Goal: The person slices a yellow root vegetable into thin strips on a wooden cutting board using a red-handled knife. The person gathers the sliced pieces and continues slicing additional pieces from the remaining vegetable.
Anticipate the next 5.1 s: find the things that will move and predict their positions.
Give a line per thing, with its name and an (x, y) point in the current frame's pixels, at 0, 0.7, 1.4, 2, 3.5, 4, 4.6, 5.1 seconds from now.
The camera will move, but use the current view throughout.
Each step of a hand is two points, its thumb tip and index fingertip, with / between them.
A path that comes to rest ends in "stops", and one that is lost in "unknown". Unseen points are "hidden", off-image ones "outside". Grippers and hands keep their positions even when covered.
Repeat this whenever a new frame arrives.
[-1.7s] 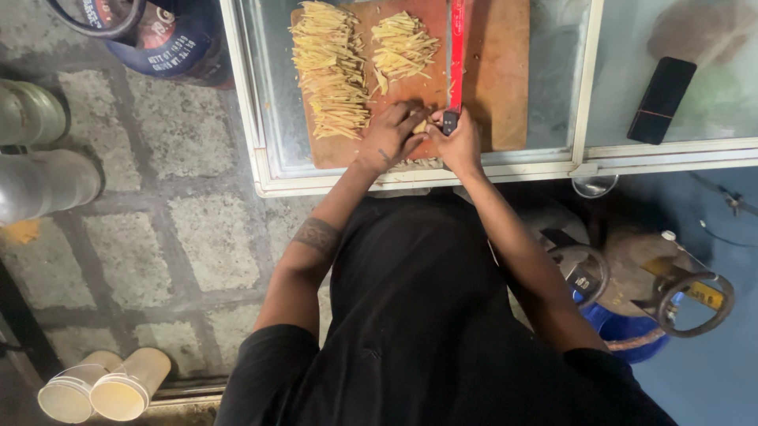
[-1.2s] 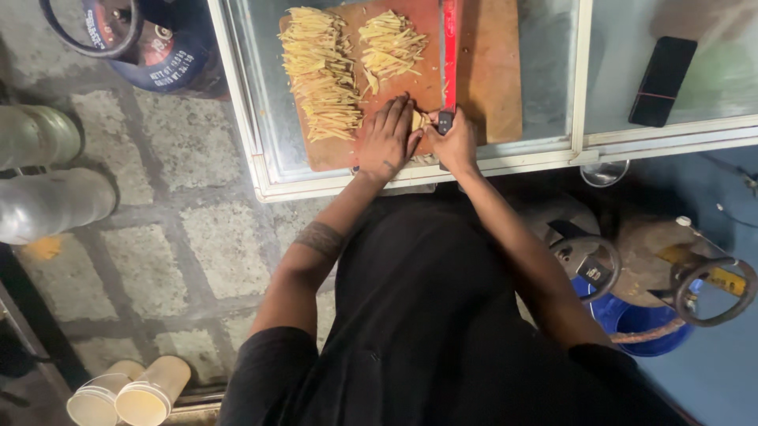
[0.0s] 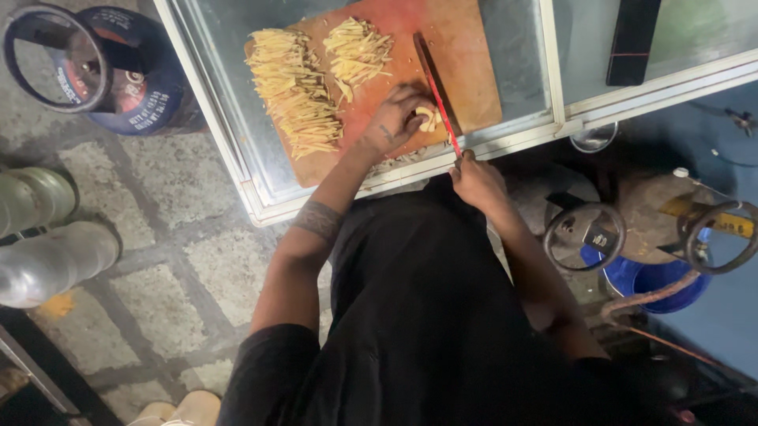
red-bladed knife with dark handle: (445, 118) (445, 117) (441, 118) (440, 116) (447, 113) (434, 101) (437, 109) (444, 117)
right hand: (454, 171)/(469, 161) (457, 175)/(470, 167) (450, 168)/(465, 157) (451, 165)/(467, 155) (450, 164)/(466, 156) (447, 156)/(462, 146) (443, 162)/(457, 153) (452, 169)/(466, 166)

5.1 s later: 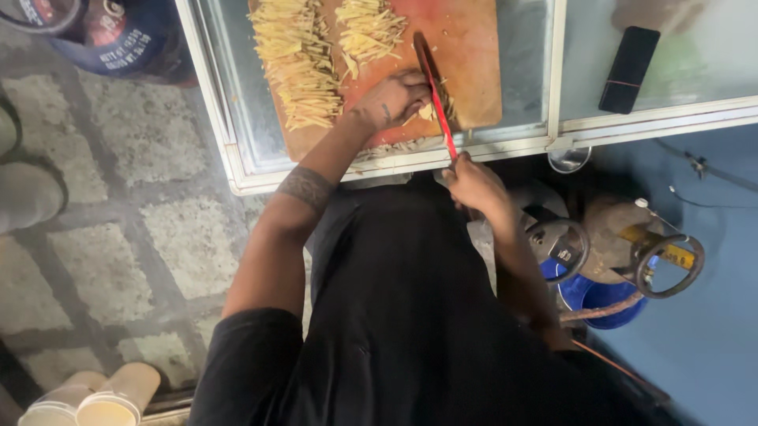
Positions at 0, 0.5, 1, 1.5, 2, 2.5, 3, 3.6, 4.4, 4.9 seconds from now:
red-bladed knife with dark handle: (443, 121) (432, 105) (441, 119) (432, 100) (433, 102) (441, 124) (431, 100) (438, 101) (435, 104) (442, 120)
right hand: (443, 173)/(456, 173) (437, 162)/(454, 150) (436, 168)/(453, 158) (429, 154)/(448, 138) (438, 161)/(455, 149) (438, 162)/(450, 152) (434, 155)/(449, 145) (437, 151)/(449, 151) (434, 158)/(449, 152) (445, 175)/(458, 171)

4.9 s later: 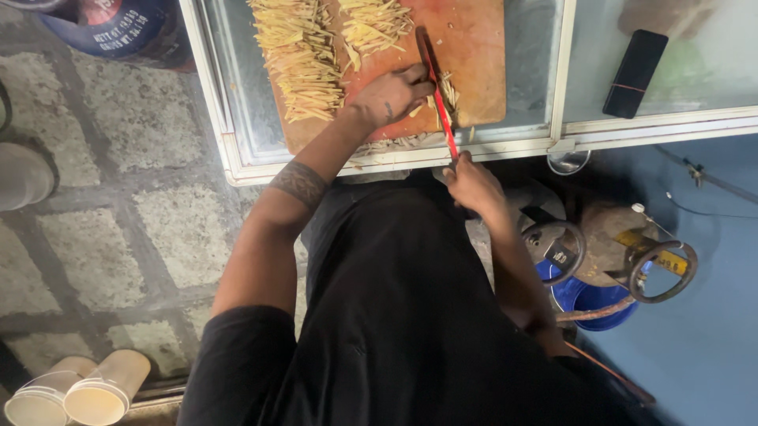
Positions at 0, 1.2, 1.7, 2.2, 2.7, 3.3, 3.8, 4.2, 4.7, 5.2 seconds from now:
red-bladed knife with dark handle: (444, 116) (440, 117) (445, 122) (436, 106) (445, 125) (437, 104) (436, 107) (435, 100) (441, 113) (437, 102)
left hand: (424, 102)/(431, 91) (409, 104)/(424, 88) (416, 108)/(428, 86) (419, 108)/(430, 86) (421, 108)/(430, 83) (422, 105)/(431, 83) (426, 95)/(429, 89) stops
right hand: (446, 172)/(459, 168) (442, 170)/(456, 166) (446, 173)/(461, 168) (442, 163)/(457, 155) (440, 171)/(454, 164) (435, 160)/(450, 154) (439, 163)/(456, 150) (438, 163)/(454, 156) (438, 167)/(451, 162) (437, 161)/(454, 151)

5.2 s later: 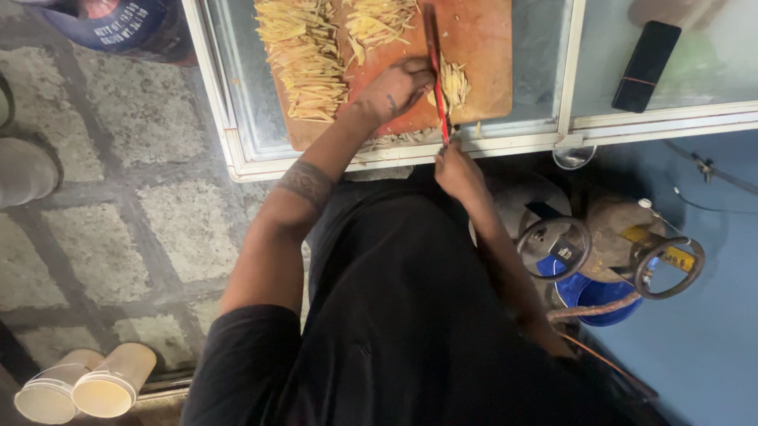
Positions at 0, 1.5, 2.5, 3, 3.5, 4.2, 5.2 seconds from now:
red-bladed knife with dark handle: (441, 98) (458, 87) (530, 80) (532, 70) (560, 54) (557, 62) (557, 62)
left hand: (425, 89)/(430, 84) (418, 96)/(426, 86) (284, 130)/(278, 132) (292, 139)/(287, 141) (439, 168)/(438, 144) (466, 151)/(462, 140) (452, 150)/(446, 147)
right hand: (440, 158)/(458, 148) (455, 120)/(446, 131) (489, 112)/(502, 115) (495, 105)/(509, 106) (547, 108)/(574, 88) (491, 136)/(506, 136) (495, 123)/(504, 133)

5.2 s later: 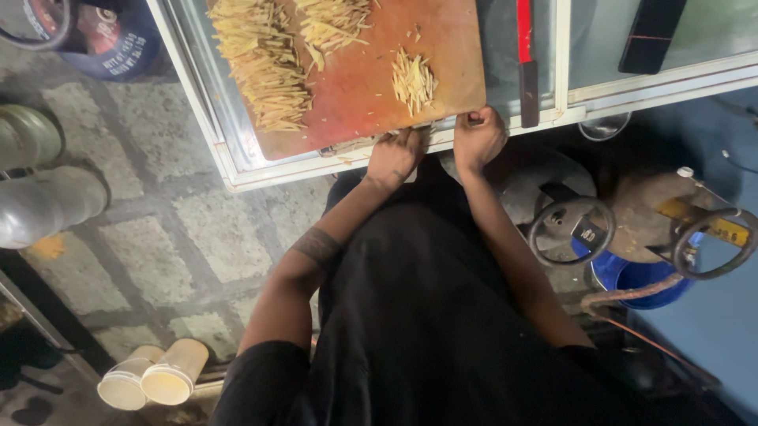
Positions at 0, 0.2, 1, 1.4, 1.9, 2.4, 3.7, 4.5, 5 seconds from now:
left hand: (420, 144)/(413, 141) (417, 138)/(411, 137) (373, 96)/(368, 99) (367, 107)/(369, 95) (316, 129)/(314, 126) (309, 166)/(308, 166) (398, 110)/(431, 38) (409, 110)/(385, 63) (410, 104)/(395, 76)
right hand: (463, 110)/(473, 119) (464, 110)/(470, 116) (428, 86)/(434, 85) (447, 90)/(454, 87) (364, 171)/(350, 158) (374, 169)/(365, 163) (440, 80)/(430, 60) (425, 111)/(429, 73) (422, 99)/(429, 77)

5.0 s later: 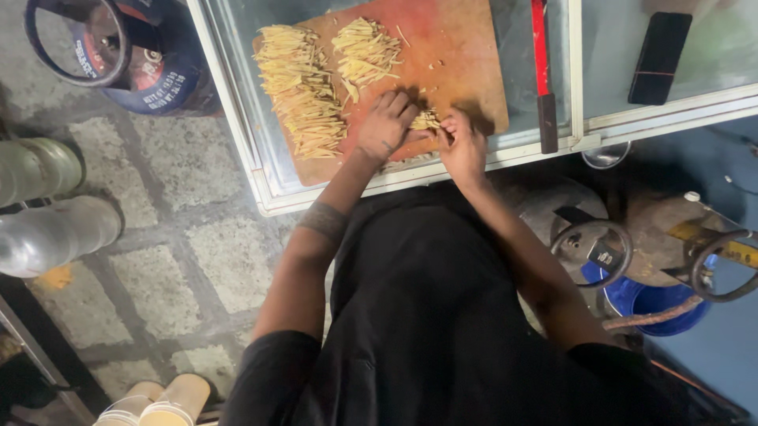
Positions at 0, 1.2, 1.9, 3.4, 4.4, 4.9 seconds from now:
red-bladed knife with dark handle: (542, 66) (542, 66) (542, 66) (467, 115) (456, 113) (452, 107)
left hand: (428, 135)/(415, 109) (425, 131)/(416, 100) (429, 136)/(422, 101) (434, 132)/(430, 109) (429, 146)/(421, 121) (435, 139)/(424, 128)
right hand: (439, 131)/(447, 110) (443, 134)/(447, 120) (444, 116)/(446, 102) (467, 173)/(483, 160) (454, 171)/(471, 158) (450, 166)/(450, 167)

